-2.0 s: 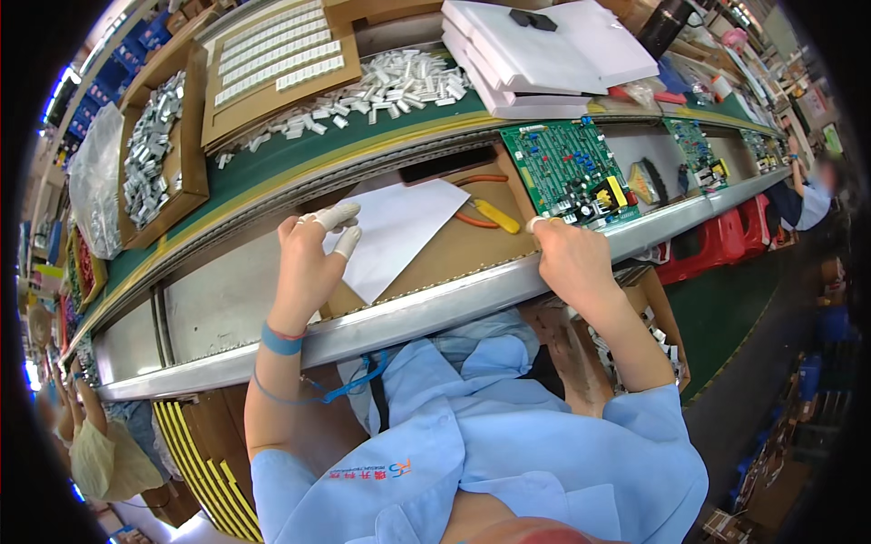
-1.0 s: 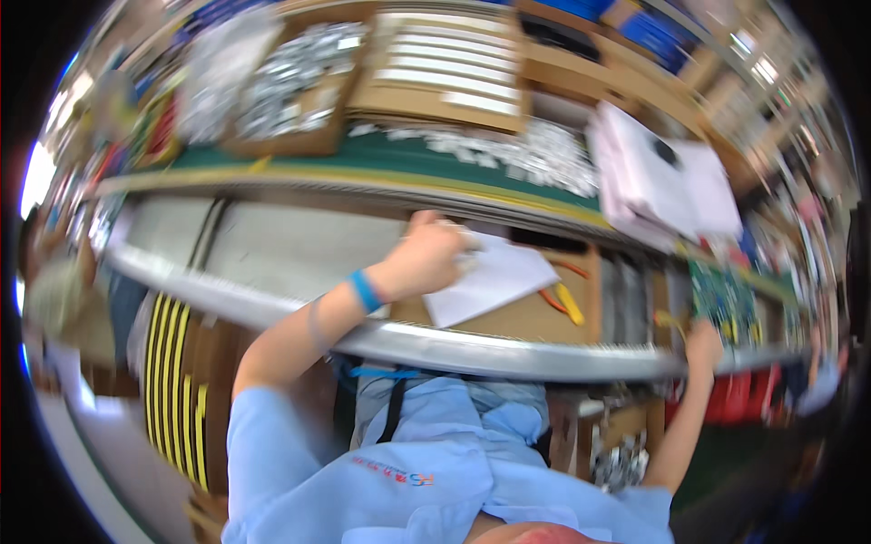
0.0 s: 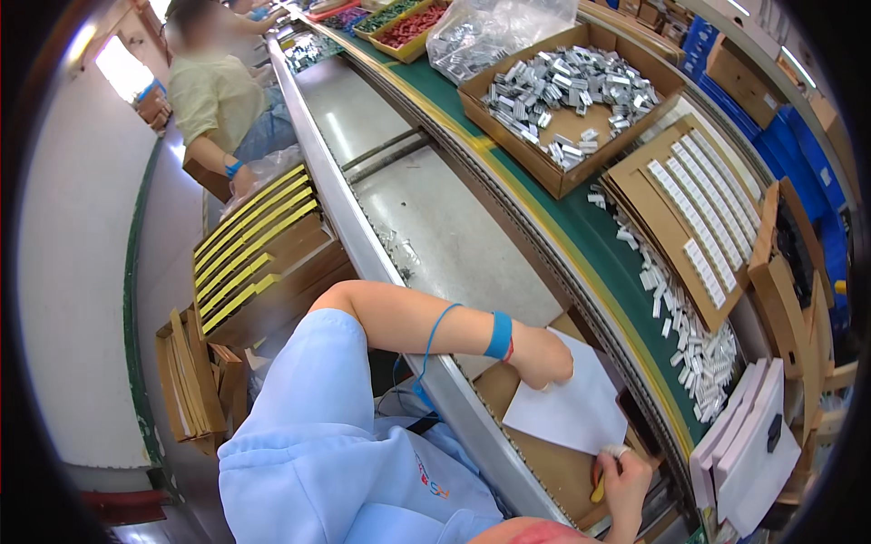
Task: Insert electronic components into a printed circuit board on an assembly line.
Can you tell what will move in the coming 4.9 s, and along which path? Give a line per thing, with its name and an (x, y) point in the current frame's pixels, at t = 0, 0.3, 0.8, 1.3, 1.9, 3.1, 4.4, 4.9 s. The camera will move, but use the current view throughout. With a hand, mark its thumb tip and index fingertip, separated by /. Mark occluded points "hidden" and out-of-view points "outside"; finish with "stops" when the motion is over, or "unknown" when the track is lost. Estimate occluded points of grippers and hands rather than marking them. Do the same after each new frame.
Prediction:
left hand: (535, 379)/(548, 379) (527, 387)/(530, 383) stops
right hand: (602, 458)/(607, 454) (597, 461)/(600, 452) (596, 464)/(598, 454) (588, 473)/(589, 462) (588, 472)/(589, 467) (594, 474)/(593, 460) stops

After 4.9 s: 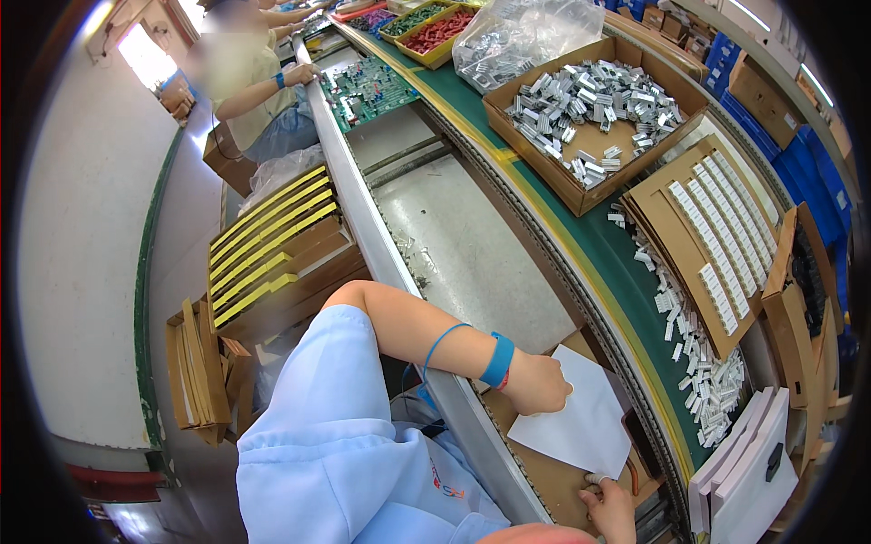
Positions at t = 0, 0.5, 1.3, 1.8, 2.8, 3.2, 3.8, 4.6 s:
green circuit board with pink clip: (374, 98) (374, 98) (407, 149) (414, 161) (590, 440) stops
green circuit board with pink clip: (354, 76) (354, 76) (379, 111) (386, 115) (529, 338) (517, 318) (512, 328) (512, 328)
white pin connector: hidden hidden hidden hidden hidden (689, 389) (638, 387) (633, 388)
left hand: (528, 404)/(531, 399) (545, 401)/(548, 393) (351, 116)/(342, 102) (350, 118)/(339, 110) (452, 390)/(481, 338) (460, 359)/(484, 324) (672, 330)/(673, 314) (620, 368)/(617, 360)
right hand: (588, 491)/(592, 478) (589, 494)/(595, 483) (591, 480)/(591, 484) (598, 478)/(598, 479) (687, 384)/(693, 384) (692, 389)/(695, 390) (639, 386)/(643, 384) (634, 386)/(638, 388)

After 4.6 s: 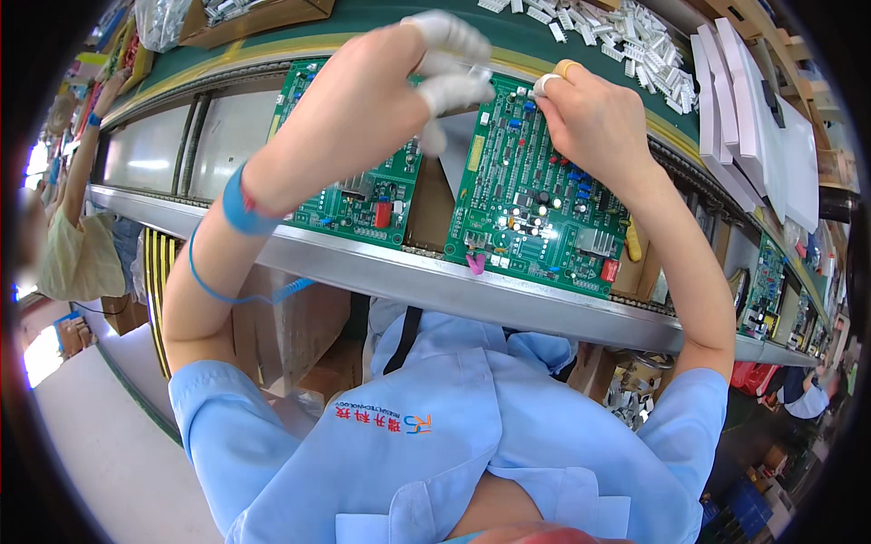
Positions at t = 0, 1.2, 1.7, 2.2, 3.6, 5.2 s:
left hand: (477, 78)/(472, 77) (441, 113)/(408, 116) outside (261, 70)/(266, 56) (266, 189)/(256, 191) outside
right hand: (541, 97)/(549, 95) (567, 40)/(568, 42) (584, 46)/(582, 41) (354, 39)/(342, 29) (610, 124)/(606, 89) (769, 111)/(774, 97)

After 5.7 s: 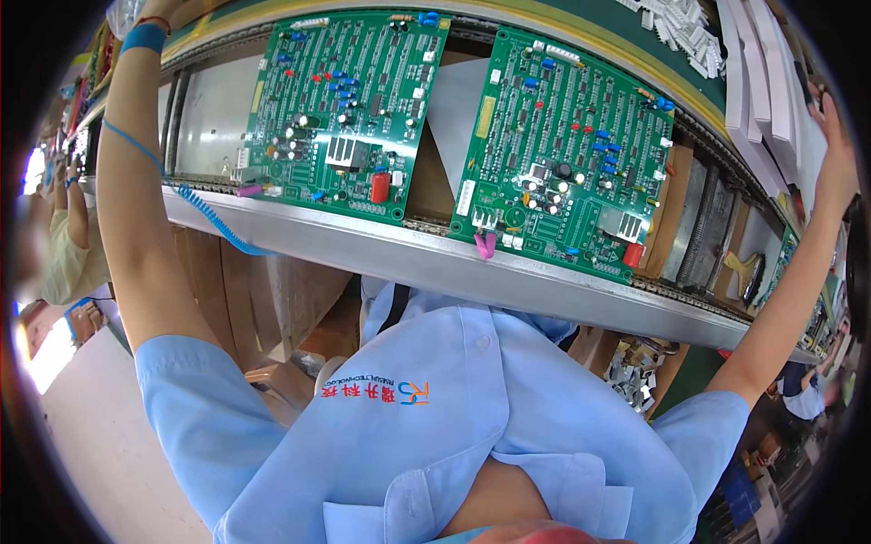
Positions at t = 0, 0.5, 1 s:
left hand: outside (310, 1)/outside (420, 173)/(470, 127)

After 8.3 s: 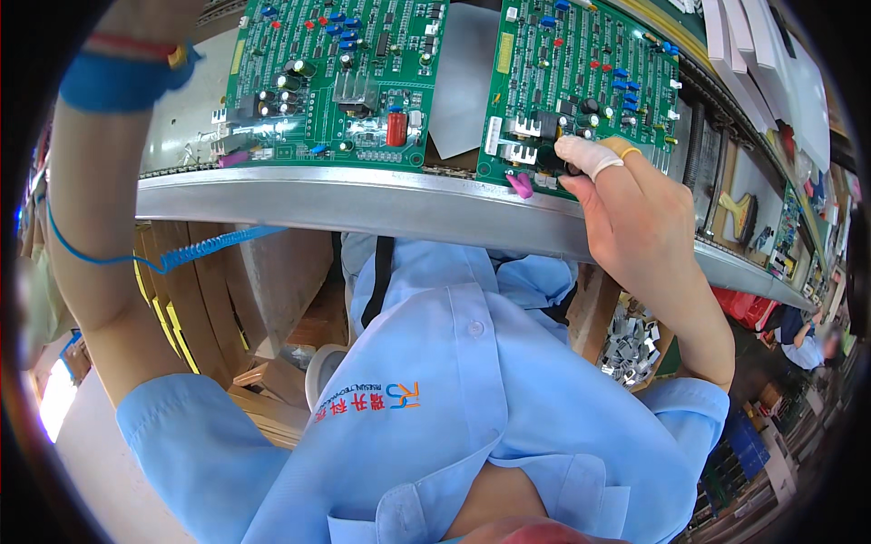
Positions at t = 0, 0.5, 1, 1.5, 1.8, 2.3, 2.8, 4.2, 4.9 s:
black cylindrical capacitor: (553, 158) (555, 163) (571, 167) stops
black cylindrical capacitor: hidden hidden hidden (690, 221) (691, 224) (693, 229) (629, 190) hidden hidden
right hand: (569, 183)/(568, 148) (571, 178)/(572, 144) (580, 172)/(582, 134) (688, 238)/(680, 181) unknown

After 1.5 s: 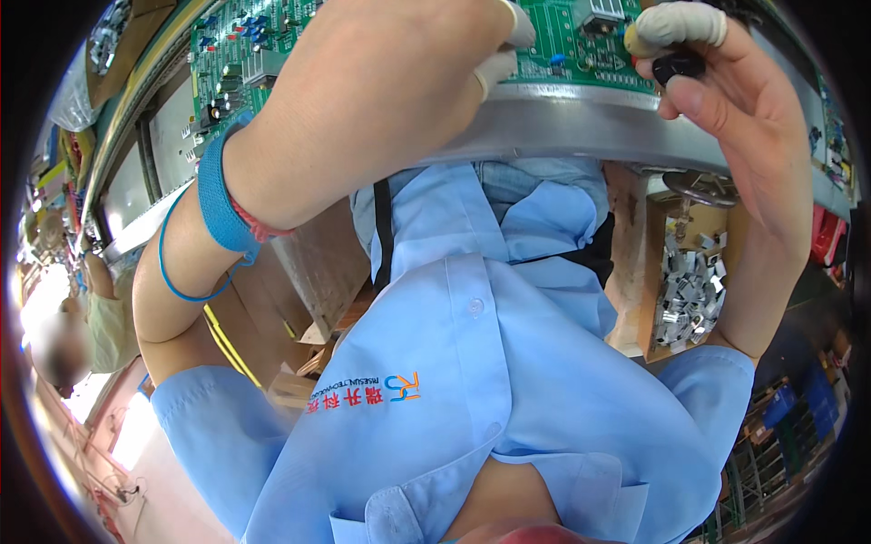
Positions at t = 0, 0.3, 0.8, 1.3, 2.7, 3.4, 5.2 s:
black cylindrical capacitor: (678, 67) (686, 76) (699, 89) (525, 26) hidden hidden hidden
left hand: (505, 70)/(502, 51) (487, 57)/(485, 34) (502, 66)/(507, 36) (275, 2)/outside (215, 147)/(200, 98) (235, 132)/(231, 72) (203, 309)/(187, 300)

